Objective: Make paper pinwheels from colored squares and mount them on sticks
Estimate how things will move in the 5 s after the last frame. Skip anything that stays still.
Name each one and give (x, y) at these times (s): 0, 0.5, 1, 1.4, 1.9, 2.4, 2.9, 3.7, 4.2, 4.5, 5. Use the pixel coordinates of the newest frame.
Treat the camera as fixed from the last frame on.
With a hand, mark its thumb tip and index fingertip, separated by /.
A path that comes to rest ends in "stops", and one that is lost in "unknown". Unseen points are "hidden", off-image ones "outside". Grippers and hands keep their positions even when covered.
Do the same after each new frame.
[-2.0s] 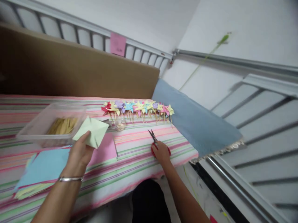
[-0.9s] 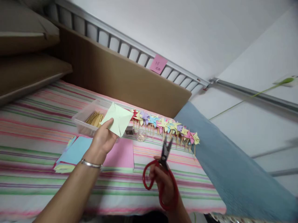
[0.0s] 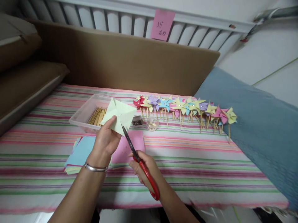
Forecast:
pale green paper square: (119, 116) (121, 117) (122, 118) (122, 118) (119, 116) (118, 123) (143, 136) (119, 118) (118, 116) (120, 117) (120, 117)
red-handled scissors: (137, 159) (137, 157) (138, 156) (138, 156) (136, 156) (151, 147) (162, 143) (145, 151) (138, 158) stops
left hand: (117, 116)/(119, 110) (119, 118)/(120, 112) (120, 119)/(121, 114) (121, 119)/(121, 113) (116, 117)/(117, 112) (117, 121)/(118, 118) (142, 135)/(142, 136) (117, 120)/(116, 119) (115, 119)/(115, 118) (118, 120)/(118, 119) (119, 120)/(118, 119)
right hand: (128, 161)/(128, 158) (128, 158)/(128, 156) (128, 158)/(129, 154) (128, 157)/(129, 154) (127, 159)/(128, 156) (143, 147)/(143, 138) (150, 143)/(153, 136) (137, 153)/(137, 142) (131, 159)/(129, 157) stops

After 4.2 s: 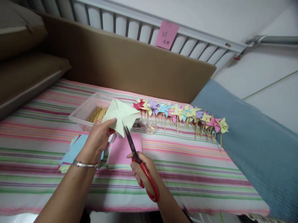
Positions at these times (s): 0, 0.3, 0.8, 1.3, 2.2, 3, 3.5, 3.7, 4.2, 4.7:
pale green paper square: (121, 116) (123, 117) (123, 118) (110, 114) (142, 140) (119, 122) (116, 123) (118, 125) stops
red-handled scissors: (137, 159) (138, 159) (137, 159) (137, 160) (164, 147) (144, 156) (137, 161) stops
left hand: (118, 119)/(118, 118) (121, 120)/(120, 119) (122, 120)/(121, 119) (112, 116)/(112, 114) (144, 136)/(144, 137) (123, 124)/(121, 123) (118, 125)/(118, 124) (119, 127)/(118, 127) (119, 127)/(119, 124) (120, 127)/(120, 123)
right hand: (130, 160)/(128, 158) (129, 161)/(128, 158) (129, 161)/(128, 159) (129, 165)/(127, 155) (154, 147)/(156, 140) (135, 160)/(134, 150) (130, 166)/(127, 162) (129, 167)/(127, 162) stops

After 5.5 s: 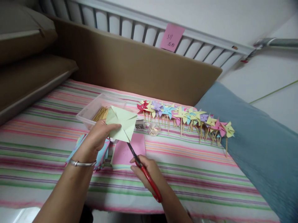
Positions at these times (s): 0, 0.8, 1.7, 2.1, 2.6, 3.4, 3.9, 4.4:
pale green paper square: (122, 123) (141, 153) (151, 142) (151, 143) (124, 127) stops
red-handled scissors: (139, 163) (169, 151) (172, 149) (172, 148) (150, 158) (142, 164) stops
left hand: (122, 125)/(122, 122) (139, 153)/(143, 152) (156, 142)/(153, 137) (155, 144)/(152, 137) (128, 128)/(127, 125) (124, 128)/(124, 123) stops
right hand: (132, 168)/(130, 164) (162, 151)/(160, 142) (162, 147)/(166, 141) (161, 147)/(166, 141) (143, 162)/(140, 154) (133, 170)/(132, 164) stops

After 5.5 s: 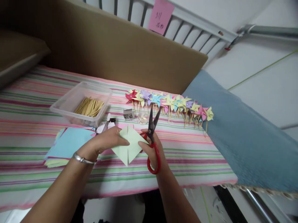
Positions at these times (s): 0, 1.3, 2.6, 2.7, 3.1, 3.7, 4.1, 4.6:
pale green paper square: (128, 144) (108, 116) (108, 117) (108, 118) (108, 118) (108, 118) (102, 113) (96, 113)
red-handled scissors: (151, 136) (134, 147) (131, 150) (131, 150) (130, 150) (130, 150) (134, 157) (196, 158)
left hand: (130, 144)/(132, 142) (112, 117)/(110, 115) (111, 118)/(110, 117) (111, 118)/(110, 117) (111, 119)/(110, 117) (110, 118)/(110, 116) (106, 114)/(106, 109) (97, 115)/(100, 108)
right hand: (140, 143)/(142, 132) (128, 152)/(125, 147) (124, 156)/(123, 152) (124, 156)/(123, 152) (123, 157)/(123, 153) (122, 157)/(122, 153) (132, 161)/(126, 156) (188, 157)/(188, 155)

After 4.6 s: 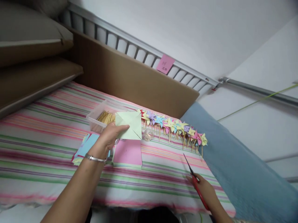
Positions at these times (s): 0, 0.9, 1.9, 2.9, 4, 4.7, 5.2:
pale green paper square: (129, 125) (143, 134) (146, 140) (140, 132) (147, 136) (147, 136) (145, 139)
red-handled scissors: (195, 178) (183, 163) stops
left hand: (131, 126)/(130, 122) (139, 135)/(146, 134) (147, 136)/(146, 134) (142, 133)/(140, 129) (149, 137)/(148, 135) (149, 139)/(147, 137) (147, 140)/(145, 138)
right hand: (188, 175)/(188, 175) (152, 139)/(156, 127) (152, 140)/(149, 137) (143, 143)/(140, 143) (148, 140)/(148, 142) (148, 141)/(147, 142) (150, 140)/(154, 133)

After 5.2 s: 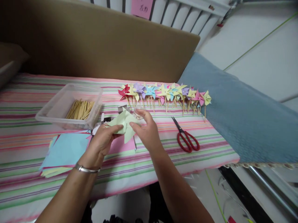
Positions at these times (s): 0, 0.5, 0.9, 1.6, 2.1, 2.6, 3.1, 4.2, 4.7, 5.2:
pale green paper square: (124, 125) (130, 132) (133, 124) (119, 121) (114, 119) (124, 120) (125, 121) (130, 135) (128, 127) (116, 122)
left hand: (125, 125)/(125, 122) (131, 131)/(130, 128) (131, 126)/(131, 125) (119, 121)/(118, 121) (113, 119)/(113, 117) (125, 124)/(123, 122) (126, 125)/(125, 124) (129, 133)/(127, 134) (130, 126)/(127, 130) (117, 120)/(115, 120)
right hand: (131, 123)/(135, 112) (131, 132)/(129, 117) (134, 122)/(137, 112) (133, 123)/(137, 109) (121, 131)/(117, 132) (127, 126)/(127, 128) (128, 126)/(128, 128) (131, 134)/(128, 117) (130, 124)/(134, 111) (132, 125)/(130, 113)

